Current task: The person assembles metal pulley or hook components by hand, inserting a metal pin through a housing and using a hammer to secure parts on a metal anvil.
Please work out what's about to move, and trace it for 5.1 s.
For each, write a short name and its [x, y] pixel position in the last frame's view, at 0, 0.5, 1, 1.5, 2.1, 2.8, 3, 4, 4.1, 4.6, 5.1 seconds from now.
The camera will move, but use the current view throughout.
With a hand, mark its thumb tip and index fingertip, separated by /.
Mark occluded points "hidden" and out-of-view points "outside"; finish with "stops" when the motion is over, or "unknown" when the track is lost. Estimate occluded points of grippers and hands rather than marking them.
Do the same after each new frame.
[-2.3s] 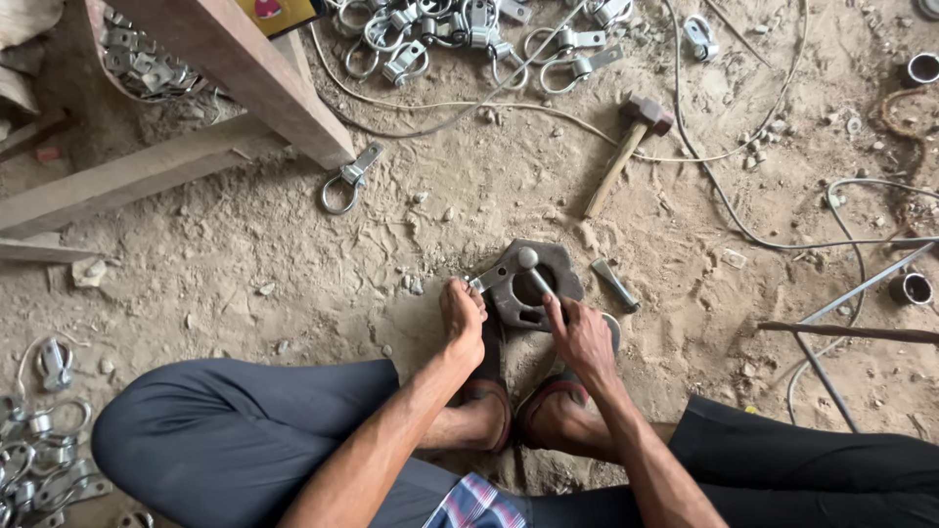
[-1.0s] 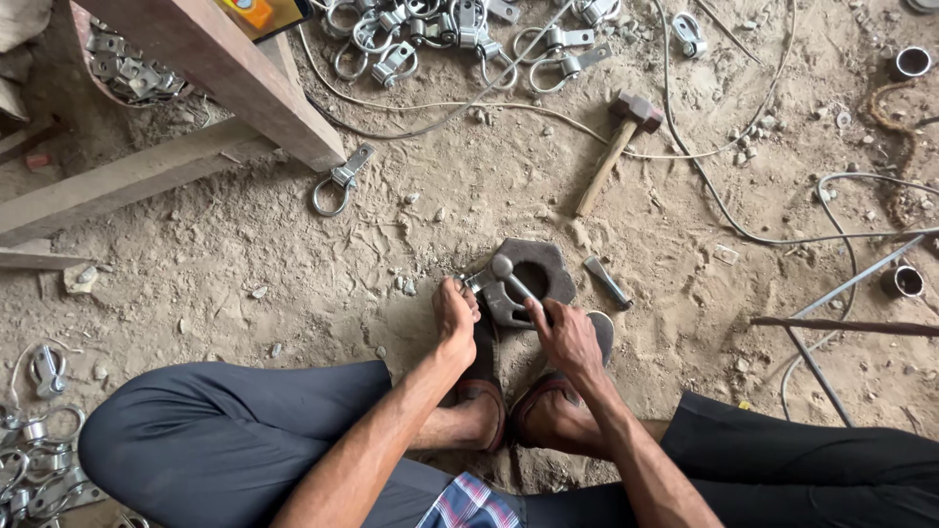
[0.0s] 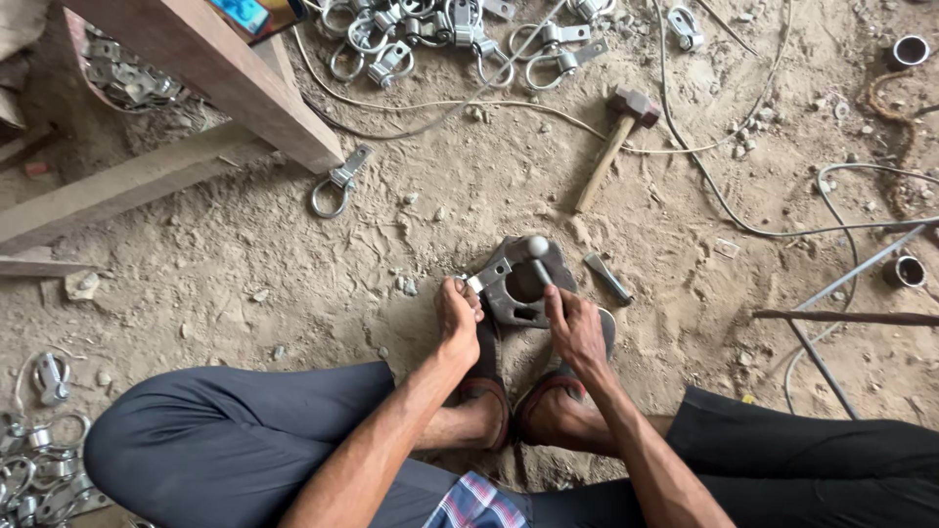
ball-peen hammer with metal handle: [546, 277] [528, 283] [535, 272] [519, 294] [527, 288] [529, 285] [530, 289] [520, 294] [523, 292] [527, 291] [543, 280]
right hand: [550, 286]/[554, 318] [533, 298]/[546, 317] [541, 286]/[546, 311] [521, 304]/[535, 316] [532, 298]/[544, 321] [536, 295]/[548, 322] [539, 301]/[547, 324] [532, 300]/[549, 322] [532, 295]/[545, 316] [533, 300]/[545, 317] [552, 293]/[555, 308]

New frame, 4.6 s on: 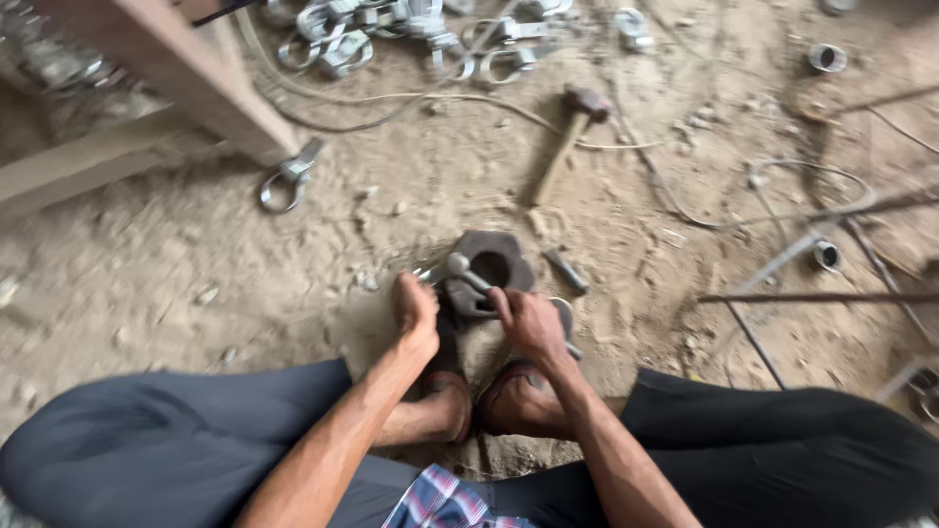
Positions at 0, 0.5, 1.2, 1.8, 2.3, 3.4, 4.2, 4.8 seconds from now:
ball-peen hammer with metal handle: [481, 285] [496, 272] [491, 273] [501, 267] [486, 276] [504, 257] [484, 267] [477, 270]
right hand: [487, 293]/[500, 309] [505, 284]/[509, 299] [502, 283]/[512, 301] [510, 281]/[518, 296] [491, 286]/[500, 299] [505, 263]/[508, 288] [490, 280]/[497, 299] [483, 284]/[491, 305]

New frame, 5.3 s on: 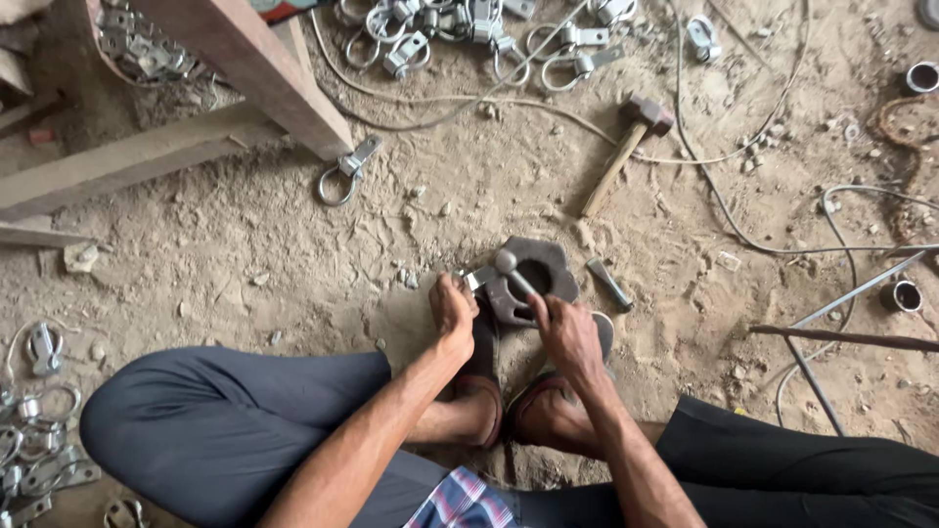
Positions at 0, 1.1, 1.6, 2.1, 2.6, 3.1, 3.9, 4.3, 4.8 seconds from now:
ball-peen hammer with metal handle: [524, 286] [521, 287] [535, 284] [523, 288] [534, 281] [539, 275] [546, 291] [548, 287] [523, 291]
right hand: [537, 297]/[544, 317] [531, 299]/[543, 321] [539, 292]/[544, 318] [531, 301]/[543, 322] [541, 293]/[546, 318] [549, 290]/[559, 315] [557, 300]/[556, 320] [553, 297]/[559, 321] [533, 300]/[536, 317]

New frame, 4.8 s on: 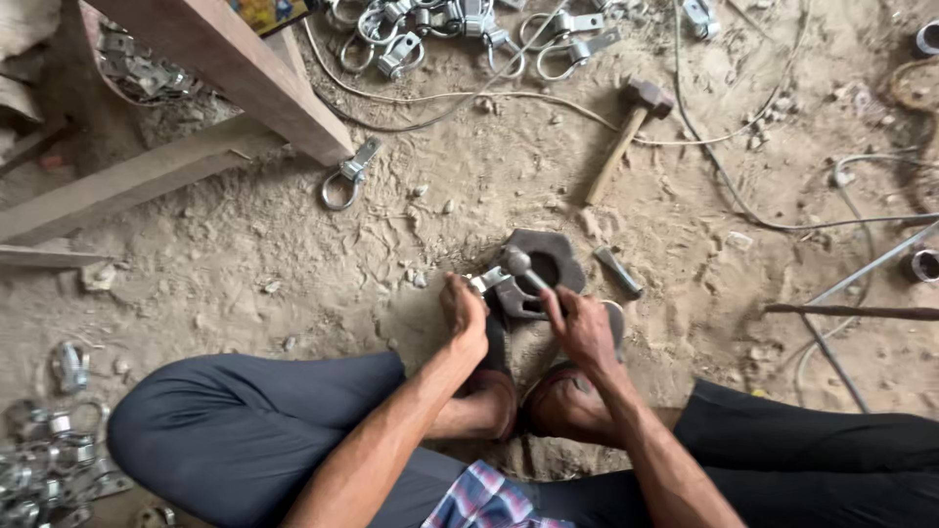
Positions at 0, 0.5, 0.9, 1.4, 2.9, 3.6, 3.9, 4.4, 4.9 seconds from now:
ball-peen hammer with metal handle: [538, 285] [540, 285] [540, 284] [548, 278] [532, 281] [548, 275] [542, 281] [545, 274] [567, 261]
steel ring with strap bracket: [478, 285] [481, 283] [482, 280] [483, 278] [485, 277] [481, 282] [477, 274] [476, 274] [505, 273]
left hand: [449, 271]/[468, 288] [449, 270]/[470, 284] [451, 267]/[470, 287] [448, 270]/[466, 288] [453, 265]/[471, 285] [451, 267]/[471, 287] [449, 265]/[473, 282] [449, 259]/[465, 280] [530, 296]/[520, 303]
right hand: [549, 293]/[552, 310] [547, 295]/[555, 311] [550, 296]/[559, 316] [559, 292]/[562, 313] [541, 292]/[557, 320] [556, 287]/[563, 314] [546, 291]/[560, 317] [556, 284]/[568, 324] [581, 272]/[575, 309]

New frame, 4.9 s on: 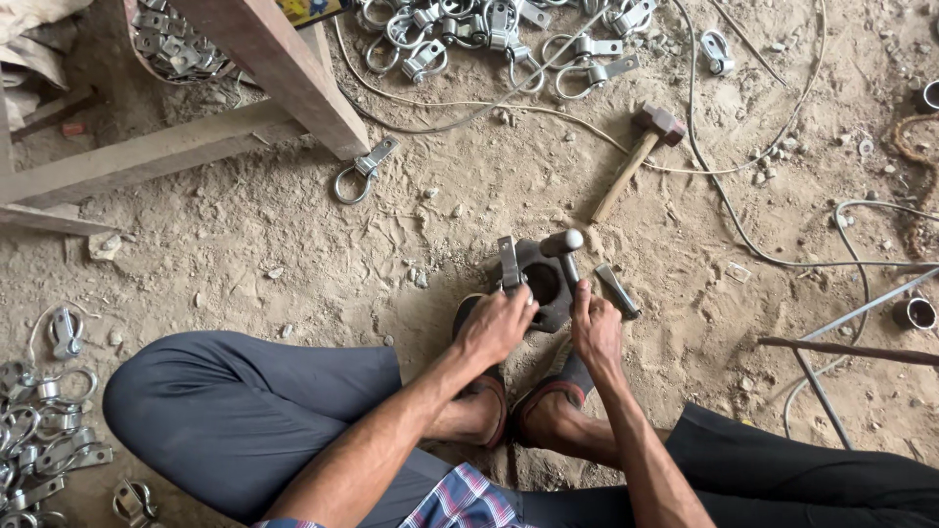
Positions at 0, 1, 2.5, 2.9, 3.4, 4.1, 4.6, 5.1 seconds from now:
ball-peen hammer with metal handle: [572, 273] [562, 278] [576, 274] [548, 270] [568, 272] [576, 276] [556, 283] [563, 278]
steel ring with strap bracket: [512, 277] [531, 288] [532, 289] [525, 284] [531, 290] stops
left hand: [535, 302]/[524, 308] [522, 369]/[535, 316] [522, 396]/[534, 321] [514, 405]/[523, 312] [526, 405]/[531, 322] [530, 404]/[548, 320] stops
right hand: [585, 284]/[576, 321] [575, 288]/[568, 321] [579, 286]/[575, 311] [554, 284]/[565, 304] [576, 283]/[577, 310] [582, 288]/[579, 311] [565, 298]/[573, 325] [571, 292]/[584, 294]

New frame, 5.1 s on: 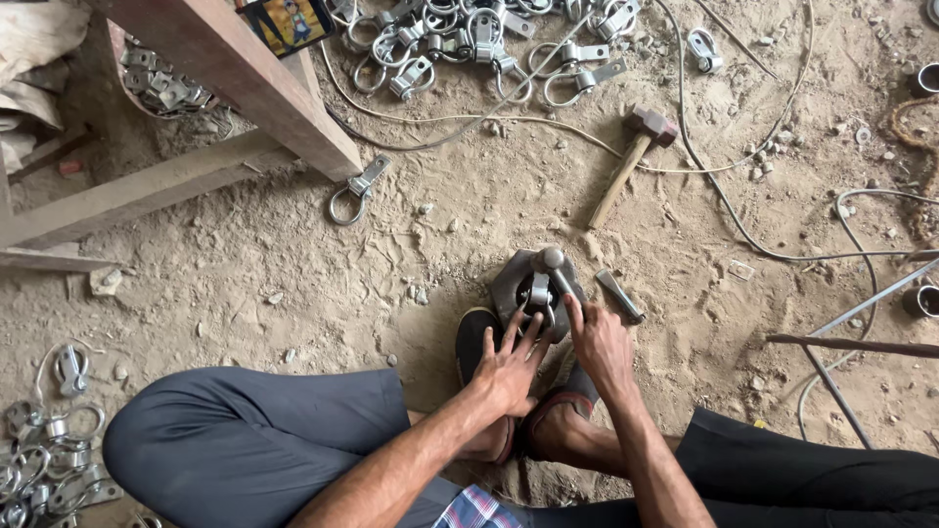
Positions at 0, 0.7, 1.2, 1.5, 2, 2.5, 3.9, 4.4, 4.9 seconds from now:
ball-peen hammer with metal handle: [563, 285] [564, 285] [607, 277] [580, 276] [584, 275] [579, 272] [591, 275] [569, 284] [569, 288]
left hand: [531, 409]/[546, 327] [532, 403]/[551, 329] [539, 398]/[554, 327] [530, 406]/[551, 327] [533, 403]/[548, 330] [528, 391]/[552, 323] [528, 399]/[547, 328] [529, 396]/[553, 331] [526, 388]/[555, 323]
right hand: [572, 298]/[585, 300] [569, 297]/[573, 324] [603, 285]/[596, 310] [591, 287]/[585, 322] [594, 290]/[584, 310] [586, 285]/[588, 304] [597, 286]/[591, 321] [577, 293]/[585, 320] [578, 297]/[591, 332]

